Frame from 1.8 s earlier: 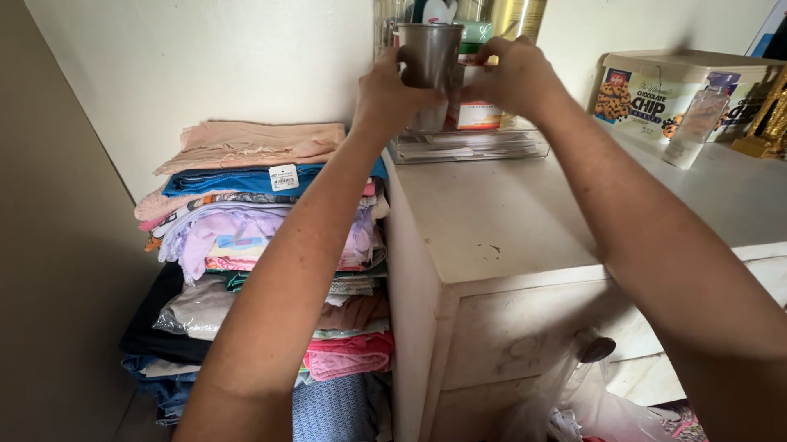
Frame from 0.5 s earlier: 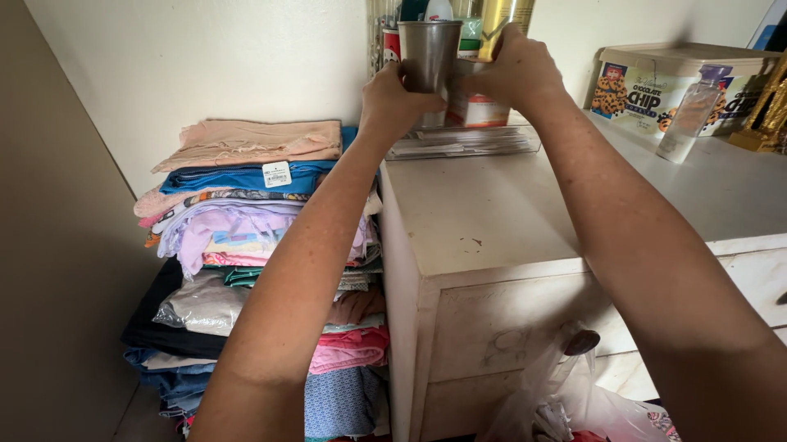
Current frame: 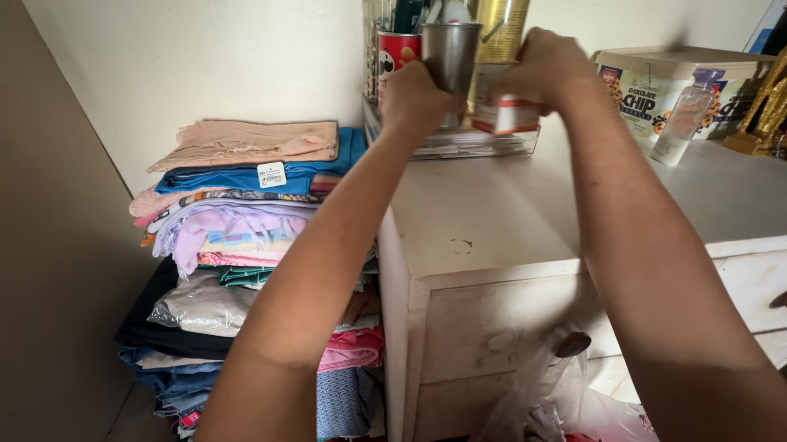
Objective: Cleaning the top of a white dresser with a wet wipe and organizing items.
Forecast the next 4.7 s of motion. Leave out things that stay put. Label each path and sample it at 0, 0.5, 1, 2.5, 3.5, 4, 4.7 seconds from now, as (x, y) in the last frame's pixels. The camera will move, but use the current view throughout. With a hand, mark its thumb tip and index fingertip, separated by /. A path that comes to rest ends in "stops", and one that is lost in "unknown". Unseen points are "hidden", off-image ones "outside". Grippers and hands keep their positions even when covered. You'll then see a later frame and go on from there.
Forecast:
stainless steel cup: (449, 74) (450, 44) (450, 44) (450, 44) (458, 74) (461, 74) (531, 106)
small white and orange box: (507, 98) (531, 86) (450, 90) (404, 94) hidden hidden hidden
red Pringles can: (395, 61) (395, 61) (396, 65) (318, 61) (404, 82) (404, 80) (432, 80)
left hand: (460, 107)/(437, 89) (420, 49)/(395, 28) (423, 77)/(384, 62) (371, 73)/(334, 46) (430, 97)/(385, 69) (427, 93)/(380, 66) (549, 88)/(567, 46)
right hand: (495, 97)/(524, 66) (525, 83)/(552, 49) (442, 88)/(471, 47) (395, 98)/(395, 64) (448, 96)/(465, 74) (452, 99)/(478, 65) unknown

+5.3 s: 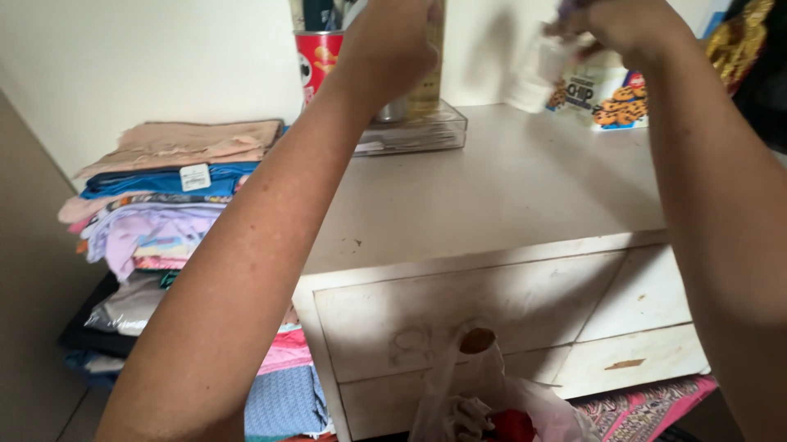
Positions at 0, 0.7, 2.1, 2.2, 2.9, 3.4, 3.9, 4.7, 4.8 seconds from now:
clear bottle with purple cap: (547, 61) (429, 64) (437, 86) (437, 86) (437, 86) hidden hidden hidden hidden
left hand: (422, 46)/(431, 18) (412, 60)/(412, 28) (426, 72)/(431, 37) (443, 69)/(443, 39) (597, 98)/(580, 82) outside unknown
right hand: (554, 36)/(555, 26) (433, 32)/(436, 14) (448, 36)/(464, 23) (481, 22)/(498, 28) (675, 116)/(687, 95) outside unknown

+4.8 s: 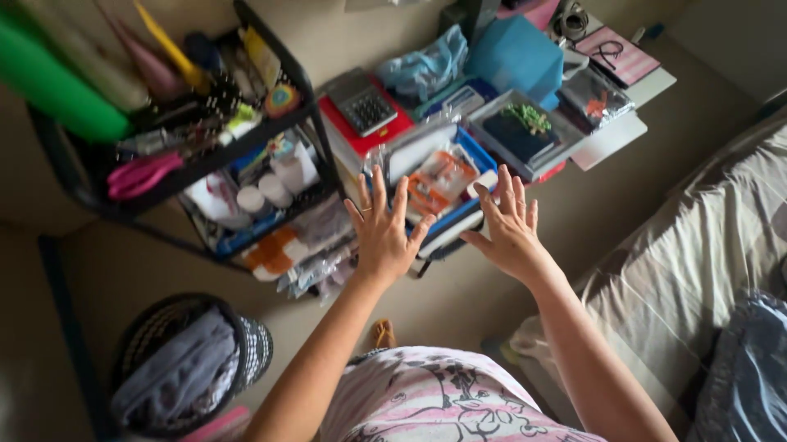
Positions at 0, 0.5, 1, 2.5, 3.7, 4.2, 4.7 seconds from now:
blue and teal wet wipes pack: (453, 103) (453, 103) (453, 103) (490, 88) (503, 122) (499, 119) (487, 123)
left hand: (433, 217)/(405, 175) (461, 173)/(447, 139) (473, 144)/(460, 119) (481, 126)/(442, 95) (492, 152)/(473, 134) (488, 143)/(473, 129) (464, 132)/(464, 132)
right hand: (463, 239)/(478, 188) (504, 183)/(506, 142) (514, 97)/(506, 88) (516, 78)/(513, 58) (531, 78)/(527, 76) (502, 110)/(491, 97) (511, 107)/(507, 101)

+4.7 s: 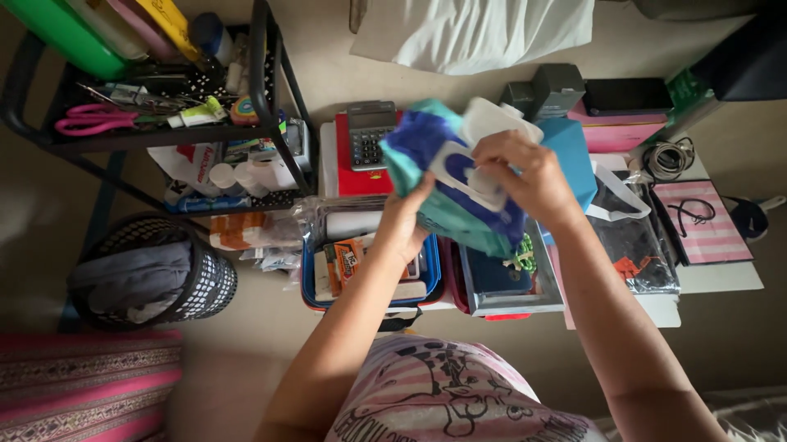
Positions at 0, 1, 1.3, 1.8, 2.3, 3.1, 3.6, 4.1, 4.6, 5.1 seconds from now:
blue and teal wet wipes pack: (455, 178) (438, 161) (439, 164) (439, 165) (440, 167) (431, 168) (419, 170) (418, 195) (416, 193) (412, 200)
left hand: (429, 178)/(435, 173) (421, 168)/(418, 158) (422, 169)/(420, 159) (425, 171)/(422, 161) (424, 172)/(422, 162) (415, 174)/(413, 163) (400, 181)/(397, 169) (391, 212)/(349, 192) (446, 179)/(441, 182) (439, 189)/(437, 192)
right hand: (486, 168)/(482, 162) (461, 165)/(464, 163) (464, 165)/(467, 162) (460, 170)/(464, 163) (468, 179)/(466, 167) (459, 178)/(450, 170) (446, 181)/(439, 172) (450, 195)/(448, 180) (466, 182)/(463, 163) (462, 191)/(464, 175)

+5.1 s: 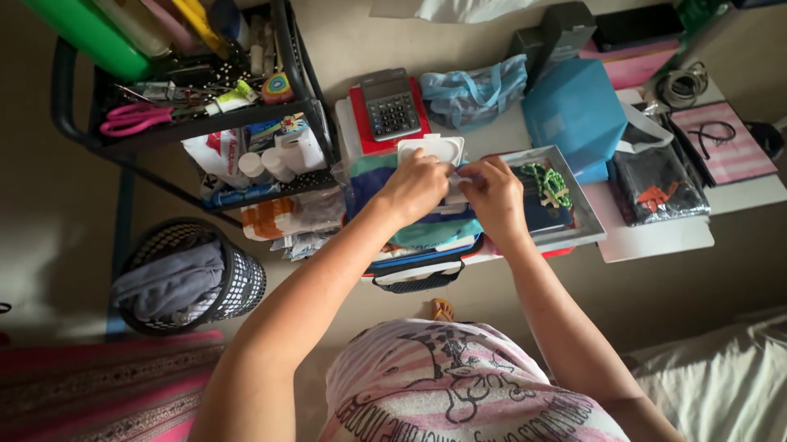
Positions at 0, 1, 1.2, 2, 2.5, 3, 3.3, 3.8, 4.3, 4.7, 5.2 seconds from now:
blue and teal wet wipes pack: (416, 203) (423, 205) (424, 206) (436, 220) (436, 220) (433, 225) (426, 223) (429, 226) (431, 226) (437, 226) (442, 227)
white wet wipe: hidden hidden hidden hidden hidden hidden (447, 196) (453, 178) (469, 179) (473, 179) (489, 178)
left hand: (440, 188)/(438, 191) (432, 183)/(431, 178) (432, 185)/(431, 178) (448, 203)/(450, 195) (464, 202)/(449, 198) (459, 196)/(450, 193) (453, 182)/(447, 180) (464, 165)/(458, 165) (462, 227)/(463, 209) (460, 229)/(468, 198) (445, 220)/(462, 206)
right hand: (463, 187)/(463, 171) (475, 190)/(465, 179) (468, 194)/(459, 184) (462, 192)/(464, 184) (470, 192)/(468, 188) (464, 199)/(467, 189) (462, 211)/(465, 194) (462, 201)/(471, 182) (478, 173)/(482, 170) (489, 159)/(488, 161) (516, 143)/(510, 149)

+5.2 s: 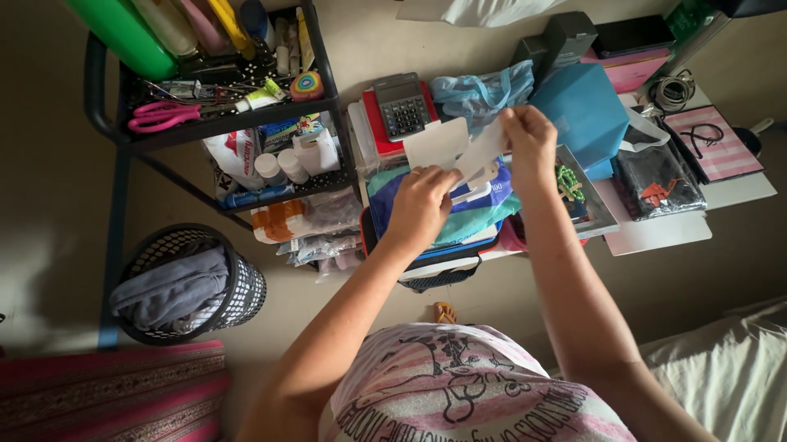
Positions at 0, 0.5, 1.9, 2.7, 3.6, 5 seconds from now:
white wet wipe: (482, 150) (466, 150) (499, 126) (442, 181) (475, 148) (495, 98)
left hand: (444, 193)/(459, 176) (457, 180)/(452, 163) (436, 176)/(440, 180) (442, 177)/(437, 163) (450, 170)/(454, 164) (456, 188)/(448, 157)
right hand: (504, 112)/(499, 119) (476, 116)/(472, 119) (564, 48)/(541, 62) (456, 185)/(457, 181) (491, 120)/(496, 114) (588, 3)/(603, 49)

